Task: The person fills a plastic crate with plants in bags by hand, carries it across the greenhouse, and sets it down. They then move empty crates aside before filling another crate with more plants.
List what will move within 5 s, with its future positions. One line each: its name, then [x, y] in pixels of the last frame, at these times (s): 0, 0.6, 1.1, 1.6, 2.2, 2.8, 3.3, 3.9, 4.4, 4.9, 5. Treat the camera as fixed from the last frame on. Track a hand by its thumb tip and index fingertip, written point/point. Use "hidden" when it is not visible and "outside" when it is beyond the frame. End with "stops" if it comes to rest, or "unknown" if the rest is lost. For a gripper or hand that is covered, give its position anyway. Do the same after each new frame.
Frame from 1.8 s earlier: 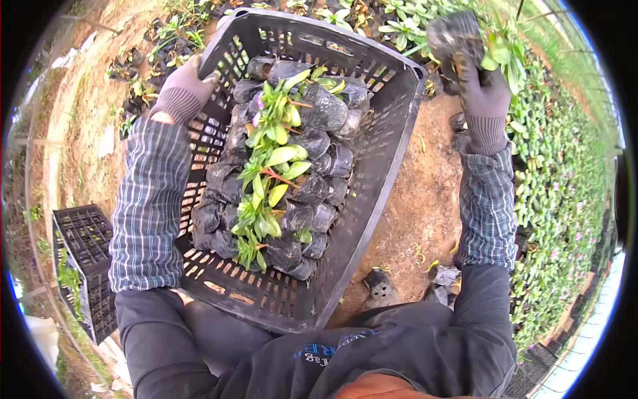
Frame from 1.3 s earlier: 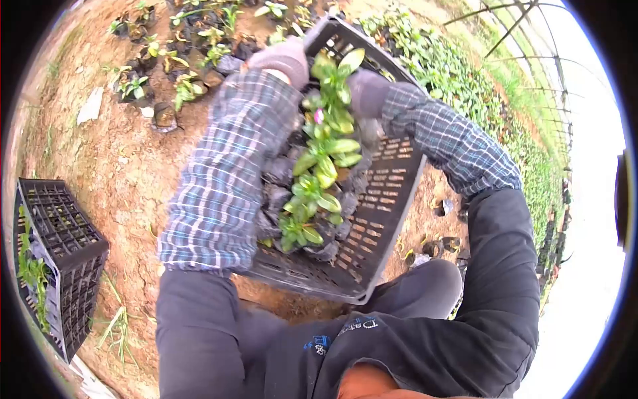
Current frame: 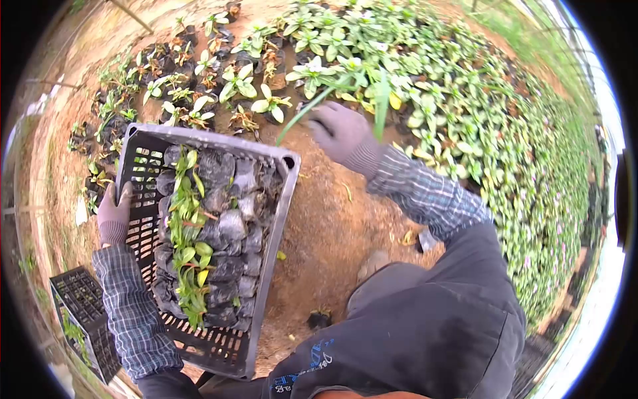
black plastic crate: [209, 244] [213, 232] hidden hidden [193, 263] [212, 239] [205, 239] [202, 240] [198, 245] stops
leafy plants in black bags: hidden [323, 84] hidden hidden [226, 334] stops
long-bladed green weed: [359, 90] [359, 90] [359, 90] [359, 90] [359, 90] [368, 83] [384, 97] [391, 93] [352, 101] stops
right hand: [314, 126]/[313, 119] [321, 97]/[323, 90] unknown

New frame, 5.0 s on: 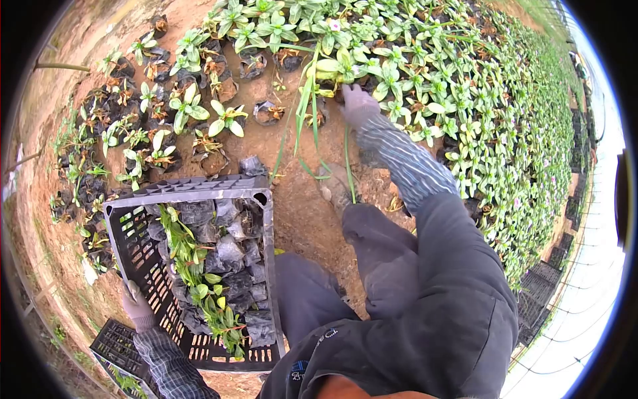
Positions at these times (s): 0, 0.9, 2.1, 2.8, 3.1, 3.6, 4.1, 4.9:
black plastic crate: [201, 271] [200, 271] [213, 266] [206, 276] [206, 274] [209, 271] [220, 270] [210, 274]
leafy plants in black bags: [371, 78] [375, 75] [246, 320] [257, 332] stops
flowering plants in black bags: [341, 74] [341, 74] hidden [341, 72] [355, 85] [346, 55] [260, 83] [227, 239]
right hand: [346, 100]/[349, 92] [366, 93]/[370, 81] [246, 296]/[238, 294] [338, 92]/[326, 78] [332, 94]/[328, 85] [341, 65]/[345, 61] [273, 110]/[267, 98] [264, 135]/[256, 128]

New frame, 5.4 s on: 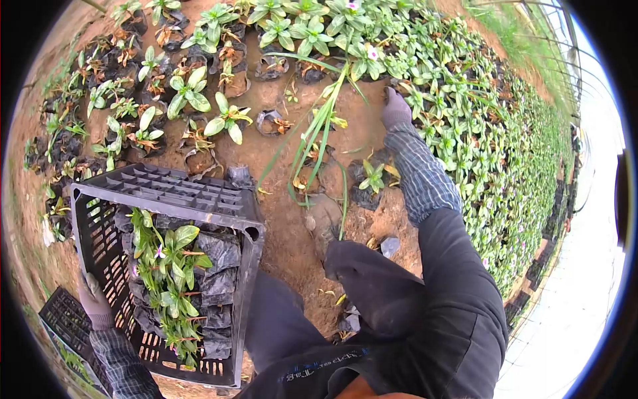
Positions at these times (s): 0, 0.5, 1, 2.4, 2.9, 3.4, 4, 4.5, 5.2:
black plastic crate: [171, 274] [179, 274] [177, 291] [175, 300] [178, 279] [182, 263] [175, 258] [170, 285] [171, 320]
leafy plants in black bags: [397, 88] [356, 67] [134, 244] [182, 255] [206, 238] stops
leafy plants in black bags: hidden hidden hidden hidden hidden [202, 43] [200, 49] [209, 46] [152, 299]
left hand: [87, 276]/[79, 267] [90, 275]/[82, 265] [88, 271]/[89, 268] [88, 278]/[88, 272] [89, 274]/[87, 268] [91, 275]/[83, 276] [91, 276]/[88, 278] [89, 275]/[87, 275] [103, 339]/[110, 330]
right hand: [382, 102]/[387, 89] [349, 81]/[354, 82] [187, 265]/[186, 243] [203, 269]/[198, 259] [186, 248]/[170, 236] [195, 107]/[186, 102] [196, 59]/[205, 53] [194, 57]/[210, 50] [129, 327]/[130, 326]

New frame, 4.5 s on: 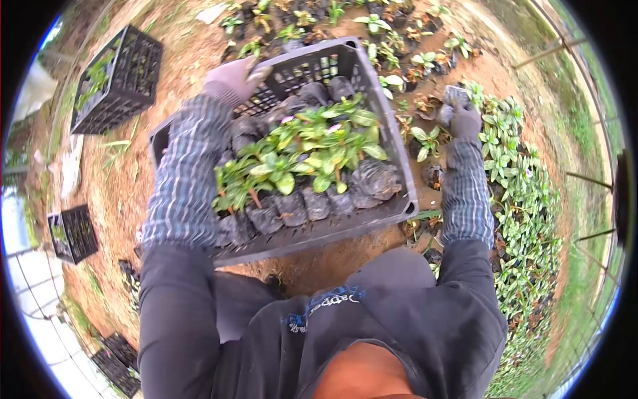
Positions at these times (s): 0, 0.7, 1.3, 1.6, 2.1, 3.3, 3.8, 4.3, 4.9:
black plastic crate: [294, 160] [243, 175] [281, 163] [288, 162] [274, 166] [275, 165] [291, 160] [283, 174] [280, 179]
leafy plants in black bags: [459, 102] [241, 145] [212, 144] [227, 134] [227, 134] [227, 134] hidden hidden hidden
leafy plants in black bags: hidden hidden hidden [503, 149] [487, 135] [265, 114] [277, 110] stops
leafy plants in black bags: hidden hidden hidden [459, 47] [459, 47] [459, 47] [459, 47] [457, 48] [435, 29]
left hand: [267, 69]/[254, 68] [180, 100]/[183, 108] [193, 112]/[184, 110] [197, 112]/[188, 109] [190, 118]/[184, 113] [199, 117]/[188, 113] [197, 116]/[189, 110] [194, 122]/[185, 118] [193, 125]/[187, 118]
right hand: [454, 98]/[459, 105] [218, 128]/[215, 129] [202, 154]/[202, 151] [466, 126]/[465, 122] [479, 136]/[486, 133] [282, 104]/[271, 100] [316, 72]/[307, 60] [456, 51]/[461, 55] [436, 30]/[437, 31]

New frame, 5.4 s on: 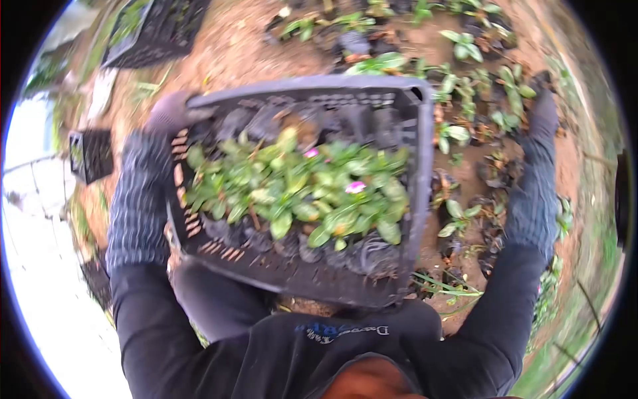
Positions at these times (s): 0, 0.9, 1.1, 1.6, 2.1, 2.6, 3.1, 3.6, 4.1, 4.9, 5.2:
black plastic crate: [304, 190] [313, 176] [308, 171] [293, 163] [291, 163] [288, 157] [301, 179] [301, 179] [299, 168] [281, 163] [307, 164]
leafy plants in black bags: [523, 92] [333, 141] [333, 144] [333, 144] [333, 144] [333, 144] hidden hidden hidden hidden hidden
leafy plants in black bags: hidden hidden hidden [538, 258] [538, 258] [518, 264] [517, 256] [441, 280] [368, 168] [381, 160] [381, 160]
leafy plants in black bags: hidden hidden hidden [558, 224] [558, 224] [558, 224] [558, 224] [558, 224] [558, 224] [555, 216] [546, 220]
left hand: [210, 113]/[200, 99] [208, 115]/[204, 95] [206, 114]/[203, 97] [204, 104]/[202, 94] [204, 105]/[202, 96] [208, 104]/[207, 89] [363, 140]/[378, 119] [350, 170]/[366, 151] [180, 91]/[180, 75] [186, 58]/[192, 78] [190, 70]/[199, 52]
right hand: [537, 91]/[538, 82] [340, 138]/[348, 132] [365, 191]/[363, 172] [524, 182]/[531, 178] [518, 173]/[518, 170] [503, 265]/[505, 264] [500, 256]/[500, 259] [457, 330]/[461, 306] [380, 223]/[383, 209] [541, 214]/[544, 219] [532, 220]/[536, 224]

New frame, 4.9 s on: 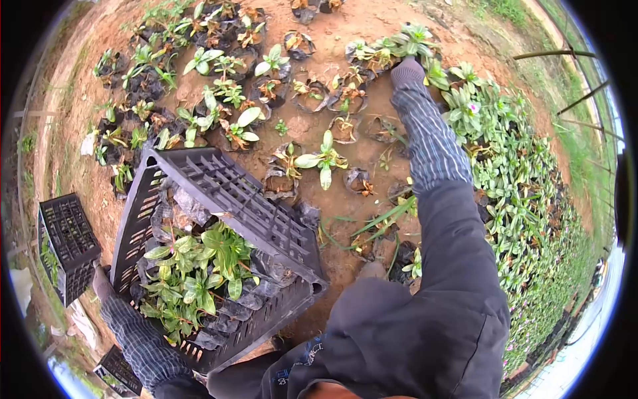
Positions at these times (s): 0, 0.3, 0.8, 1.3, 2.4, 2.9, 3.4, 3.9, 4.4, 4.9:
black plastic crate: [214, 259] [230, 242] [216, 259] [218, 234] [229, 235] [221, 233] [205, 251] [198, 260] [202, 263] [206, 268]
leafy plants in black bags: [411, 48] [404, 61] [120, 243] [181, 328] [194, 330] [194, 330] [194, 330] hidden hidden hidden
leafy plants in black bags: hidden hidden hidden [449, 179] [393, 98] [193, 300] [205, 303] [205, 303] hidden hidden
leafy plants in black bags: hidden hidden hidden hidden hidden hidden hidden [478, 110] [489, 100] [480, 99]
left hand: [93, 257]/[109, 266] [105, 261]/[98, 246] [98, 262]/[112, 260] [97, 248]/[113, 251] [108, 258]/[107, 253] [108, 246]/[108, 246] [98, 253]/[109, 253] [99, 258]/[110, 256] [101, 261]/[112, 258] [101, 262]/[104, 256]
right hand: [398, 64]/[408, 62] [394, 77]/[404, 74] [133, 264]/[134, 241] [178, 335]/[177, 325] [388, 101]/[391, 94] [204, 311]/[189, 300] [421, 102]/[426, 88] [436, 102]/[441, 94] [460, 98]/[466, 98] [464, 97]/[471, 101]

